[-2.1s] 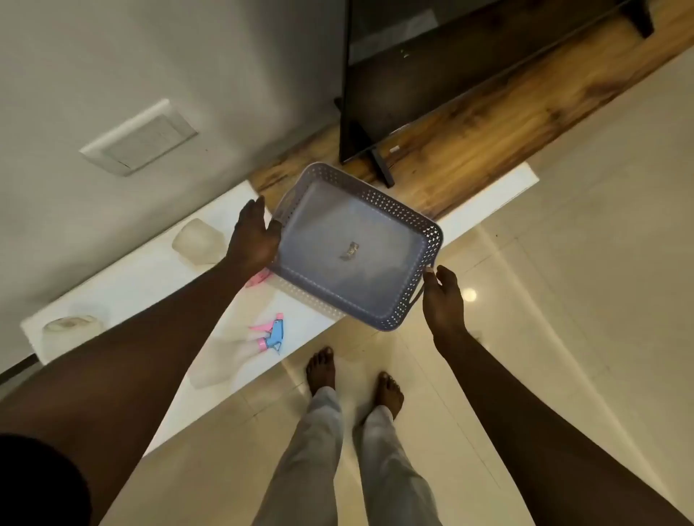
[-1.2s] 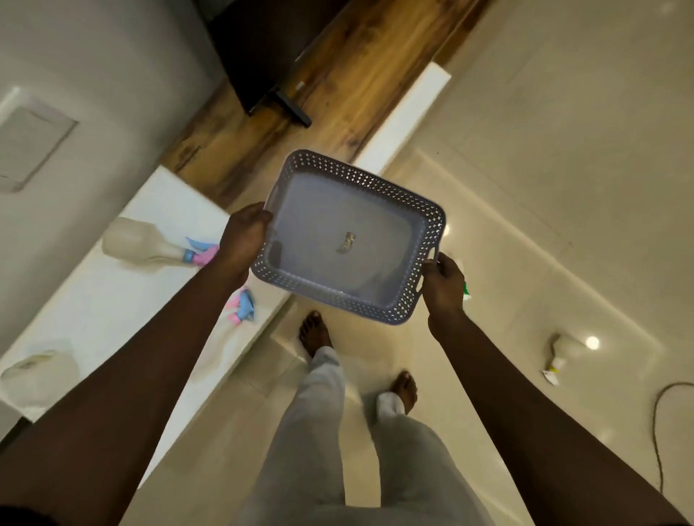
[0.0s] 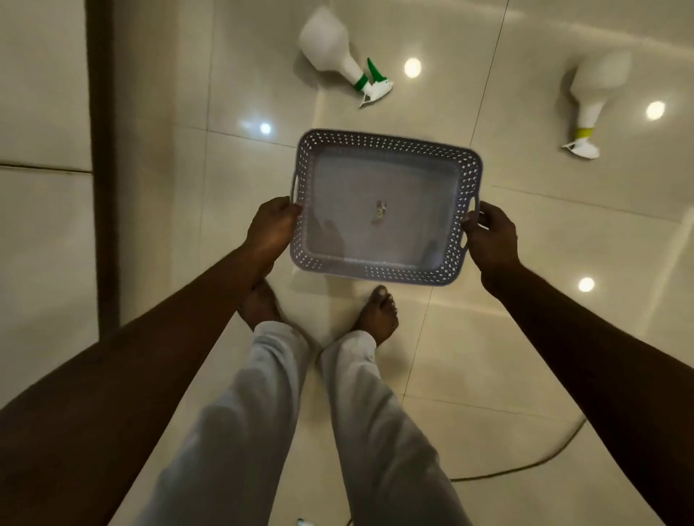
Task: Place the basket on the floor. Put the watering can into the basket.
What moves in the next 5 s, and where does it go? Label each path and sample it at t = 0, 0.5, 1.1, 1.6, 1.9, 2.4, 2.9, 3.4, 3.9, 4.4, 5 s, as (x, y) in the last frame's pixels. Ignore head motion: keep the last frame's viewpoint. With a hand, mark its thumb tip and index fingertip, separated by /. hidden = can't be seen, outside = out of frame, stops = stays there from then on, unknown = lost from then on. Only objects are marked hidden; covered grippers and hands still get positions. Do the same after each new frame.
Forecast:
grey perforated plastic basket: (384, 207) (389, 208) (389, 208) (406, 205) stops
spray bottle with blue head and pink trigger: outside outside outside outside outside outside outside outside (326, 189) (351, 174) (348, 174)
left hand: (300, 210)/(307, 219) (322, 203)/(328, 210) (316, 197)/(301, 192) (102, 195)/(103, 178) outside outside outside outside (291, 192)/(291, 173) (342, 183)/(339, 179) (338, 178)/(342, 173)
right hand: (465, 220)/(469, 206) (455, 223)/(462, 210) (445, 218)/(467, 198) (223, 192)/(235, 157) outside outside outside outside (307, 200)/(342, 175) (347, 189)/(358, 162) (347, 192)/(362, 166)

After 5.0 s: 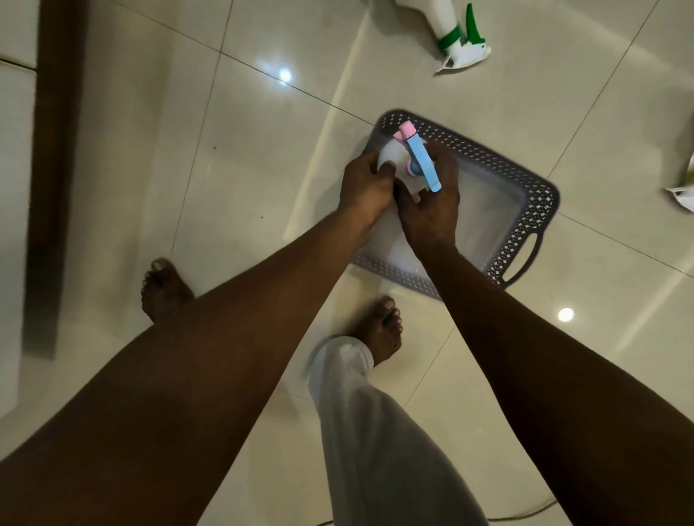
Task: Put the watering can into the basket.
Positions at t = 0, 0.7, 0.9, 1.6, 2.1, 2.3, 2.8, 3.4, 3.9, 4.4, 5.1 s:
spray bottle with pink head and blue trigger: outside outside outside outside outside hidden hidden (368, 255) (373, 228) (379, 221) (371, 224)
left hand: (390, 164)/(394, 159) outside outside unknown
right hand: (397, 187)/(427, 155) (57, 271)/(97, 227) outside unknown

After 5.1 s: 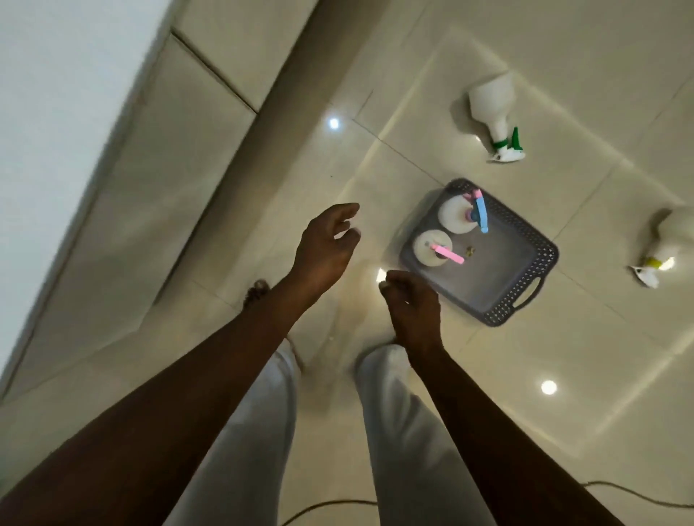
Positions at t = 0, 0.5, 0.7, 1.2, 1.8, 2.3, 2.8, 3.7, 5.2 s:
spray bottle with white head and yellow nozzle: outside outside outside outside outside outside (45, 14) (579, 277) (496, 239)
left hand: (356, 232)/(356, 208) outside outside outside outside outside outside (599, 307)/(578, 247) (503, 254)/(491, 240)
right hand: (383, 281)/(387, 274) outside outside outside outside outside (52, 21)/outside (575, 308)/(624, 262) (496, 257)/(512, 231)

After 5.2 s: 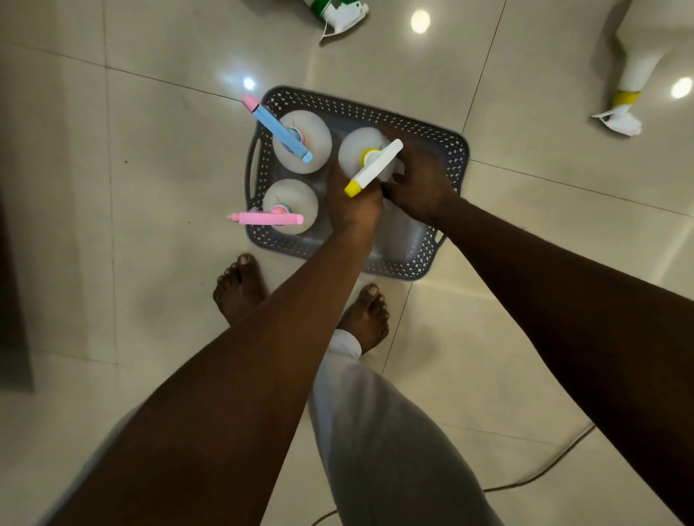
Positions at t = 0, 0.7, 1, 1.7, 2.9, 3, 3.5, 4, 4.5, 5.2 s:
spray bottle with green collar and trigger: (334, 13) (334, 13) (334, 13) (297, 3) (422, 140) (412, 198) (351, 241) (348, 229) (352, 224) (352, 224)
left hand: (376, 179)/(357, 164) outside outside outside (346, 146)/(349, 86) (352, 216)/(352, 164) (332, 265)/(325, 242) (332, 249)/(330, 232) (324, 259)/(323, 246) (495, 75)/(501, 43)
right hand: (372, 186)/(385, 136) (373, 176)/(381, 117) outside outside (417, 188)/(488, 112) (410, 252)/(466, 185) (354, 275)/(368, 238) (354, 252)/(361, 224) (358, 267)/(369, 218) (584, 143)/(618, 78)

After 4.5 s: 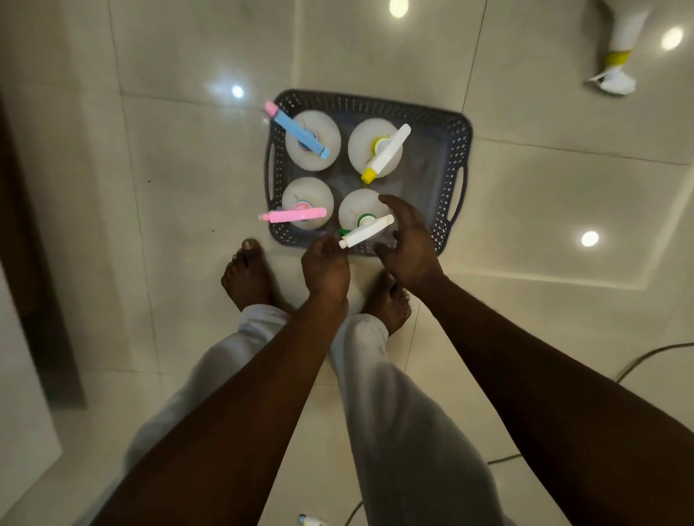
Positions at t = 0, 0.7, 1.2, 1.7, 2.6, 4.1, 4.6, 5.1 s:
spray bottle with all-white head and yellow collar: (627, 30) (627, 30) (627, 30) (631, 15) (631, 2) (429, 159) stops
left hand: (346, 248)/(342, 236) (505, 59)/(505, 30) outside outside (667, 15)/outside (445, 171)/(443, 168) (438, 182)/(438, 178) (443, 237)/(433, 222)
right hand: (379, 252)/(384, 204) (586, 107)/(610, 46) outside/(684, 43) (666, 13)/(605, 35) outside/(672, 2) (454, 175)/(443, 127) (453, 189)/(446, 142) (467, 230)/(459, 211)

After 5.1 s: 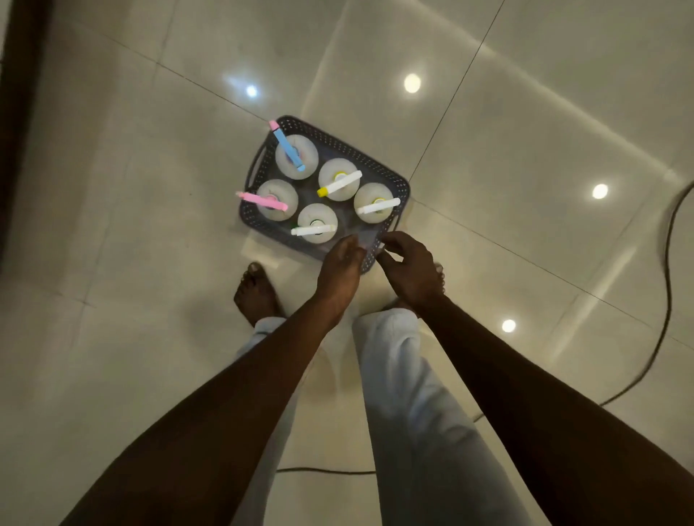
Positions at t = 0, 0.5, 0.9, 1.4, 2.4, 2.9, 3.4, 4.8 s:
left hand: (360, 250)/(359, 240) (213, 288)/(223, 268) (131, 476)/(140, 439) outside outside outside outside outside
right hand: (376, 250)/(377, 237) (282, 291)/(279, 266) (224, 409)/(210, 380) outside outside outside outside outside

